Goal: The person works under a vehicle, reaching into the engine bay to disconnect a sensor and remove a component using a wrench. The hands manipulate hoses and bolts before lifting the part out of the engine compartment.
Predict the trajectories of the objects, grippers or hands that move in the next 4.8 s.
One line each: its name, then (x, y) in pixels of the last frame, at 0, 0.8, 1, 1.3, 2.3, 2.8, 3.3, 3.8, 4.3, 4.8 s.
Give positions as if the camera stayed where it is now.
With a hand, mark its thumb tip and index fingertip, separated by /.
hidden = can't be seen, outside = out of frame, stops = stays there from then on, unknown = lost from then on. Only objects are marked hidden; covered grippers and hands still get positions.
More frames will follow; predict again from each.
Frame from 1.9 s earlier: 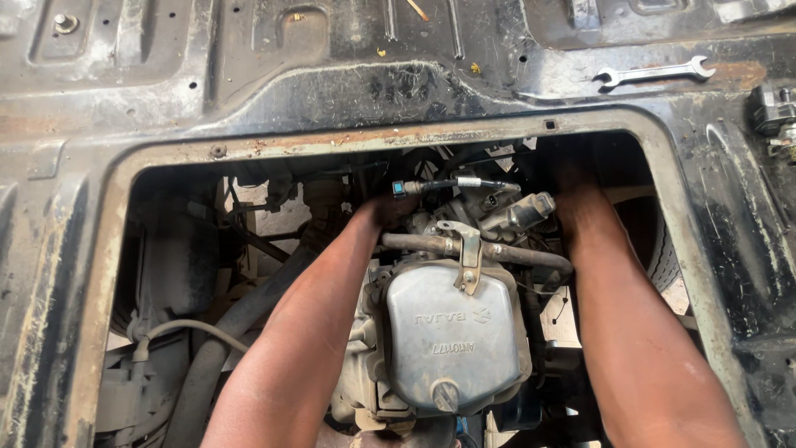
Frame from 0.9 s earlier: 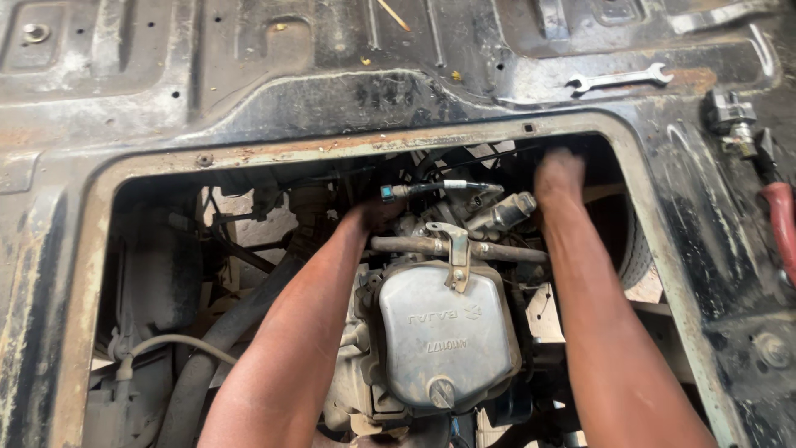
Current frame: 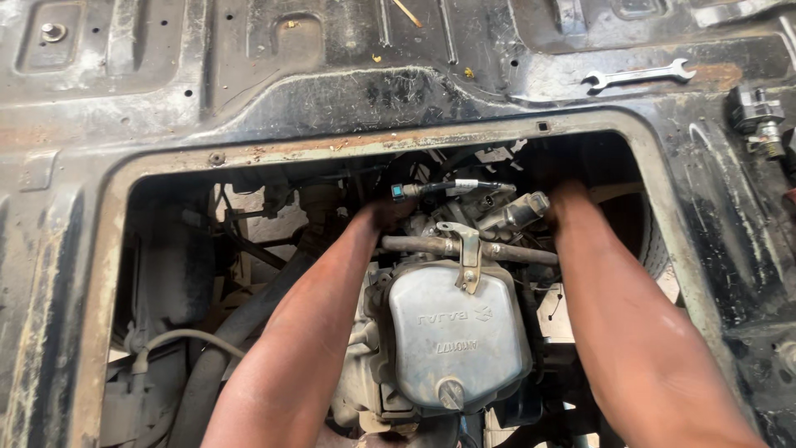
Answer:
right hand: (530, 148)/(525, 146) (538, 167)/(534, 165) (531, 156)/(526, 155) (530, 150)/(526, 149) (538, 156)/(534, 155) (563, 161)/(558, 160) (537, 169)/(535, 169) (561, 157)/(554, 160) (551, 170)/(547, 174) (545, 160)/(538, 162)

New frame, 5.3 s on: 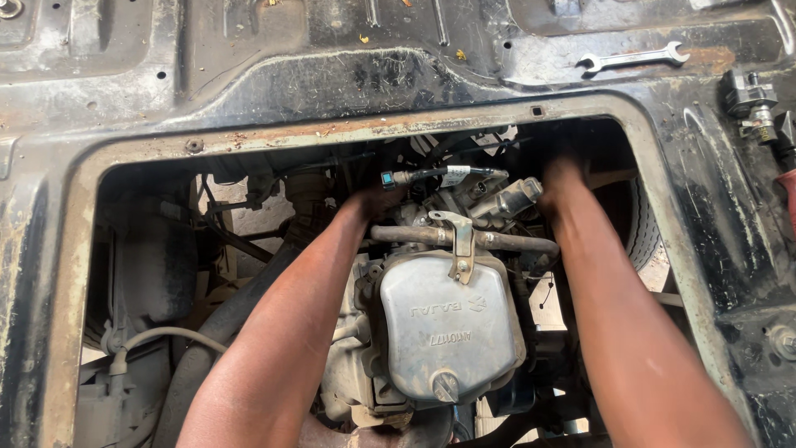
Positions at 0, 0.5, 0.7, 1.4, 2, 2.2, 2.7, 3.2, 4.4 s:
right hand: (545, 155)/(535, 154) (543, 142)/(528, 137) (549, 137)/(533, 128) (529, 138)/(518, 140) (537, 141)/(530, 146) (523, 143)/(515, 147) (532, 139)/(523, 138) (519, 149)/(509, 149) (547, 134)/(535, 137)

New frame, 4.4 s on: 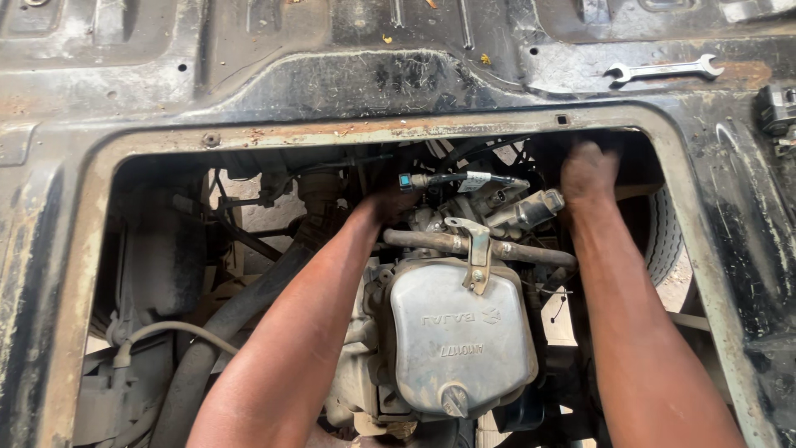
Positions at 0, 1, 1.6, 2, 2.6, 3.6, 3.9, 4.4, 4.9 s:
left hand: (422, 192)/(423, 195) (428, 186)/(427, 190) (429, 189)/(429, 197) (424, 193)/(422, 194) (426, 190)/(425, 197) (428, 187)/(428, 185) (429, 187)/(430, 188) (425, 179)/(429, 185) (437, 171)/(437, 171)
right hand: (569, 141)/(556, 144) (567, 129)/(562, 162) (585, 136)/(574, 155) (559, 151)/(562, 169) (544, 146)/(541, 161) (571, 156)/(590, 150) (565, 161)/(587, 150) (547, 164)/(552, 154) (552, 146)/(552, 136)

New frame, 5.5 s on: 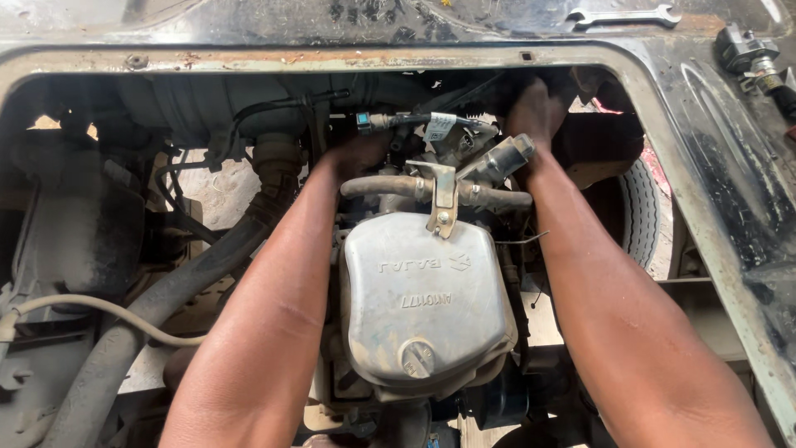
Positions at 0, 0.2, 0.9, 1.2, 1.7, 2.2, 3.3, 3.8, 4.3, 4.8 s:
long metal ring wrench: (479, 90) (483, 86) (497, 70) (492, 64) (492, 59) (492, 53) (503, 61) (498, 63) (491, 66) hidden
left hand: (397, 134)/(404, 148) (399, 128)/(408, 143) (416, 130)/(424, 136) (412, 115)/(423, 127) (409, 114)/(418, 128) (409, 117)/(419, 130) (416, 117)/(425, 129) (410, 115)/(426, 125) (417, 126)/(424, 137) (417, 112)/(428, 124)
right hand: (529, 81)/(518, 87) (506, 123)/(499, 133) (546, 59)/(527, 66) (551, 54)/(530, 61) (517, 105)/(502, 122) (560, 47)/(530, 54) (583, 38)/(538, 47) (527, 100)/(505, 119) (539, 44)/(523, 56) (534, 88)/(508, 102)

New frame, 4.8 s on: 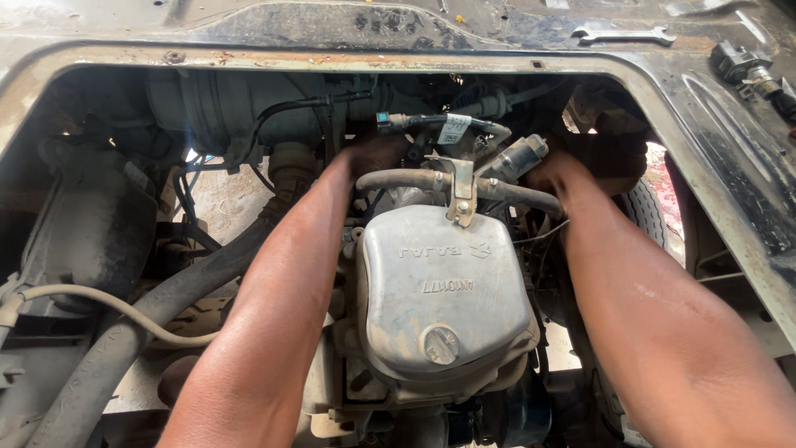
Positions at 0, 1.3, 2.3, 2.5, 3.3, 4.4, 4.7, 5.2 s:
long metal ring wrench: hidden hidden hidden hidden (538, 155) (485, 109) (481, 110) (482, 119)
right hand: (535, 122)/(511, 136) (526, 151)/(527, 156) (508, 144)/(518, 144) (512, 151)/(519, 152) (589, 127)/(581, 133) (449, 118)/(487, 115) (451, 118)/(491, 122) (450, 121)/(489, 123)

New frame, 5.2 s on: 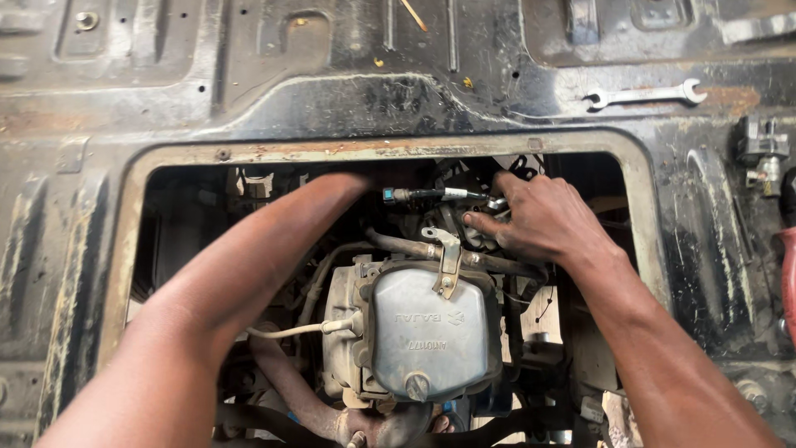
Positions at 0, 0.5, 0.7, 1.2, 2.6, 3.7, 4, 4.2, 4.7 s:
long metal ring wrench: (498, 204) (500, 200) (500, 199) (507, 198) (529, 180) (575, 214) (572, 217) (570, 215) (592, 185)
left hand: (386, 141)/(399, 144) (406, 138)/(420, 144) (411, 139)/(424, 145) (397, 167)/(409, 172) (430, 170)/(434, 183) (378, 195)/(373, 210) (375, 199)/(371, 209) (376, 201)/(371, 210) (389, 194)/(382, 196)
right hand: (467, 222)/(509, 192) (471, 217)/(508, 191) (471, 217)/(509, 190) (468, 221)/(509, 179) (503, 188)/(510, 177) (643, 164)/(625, 164) (641, 160)/(620, 162) (635, 166)/(617, 164) (636, 169)/(687, 128)

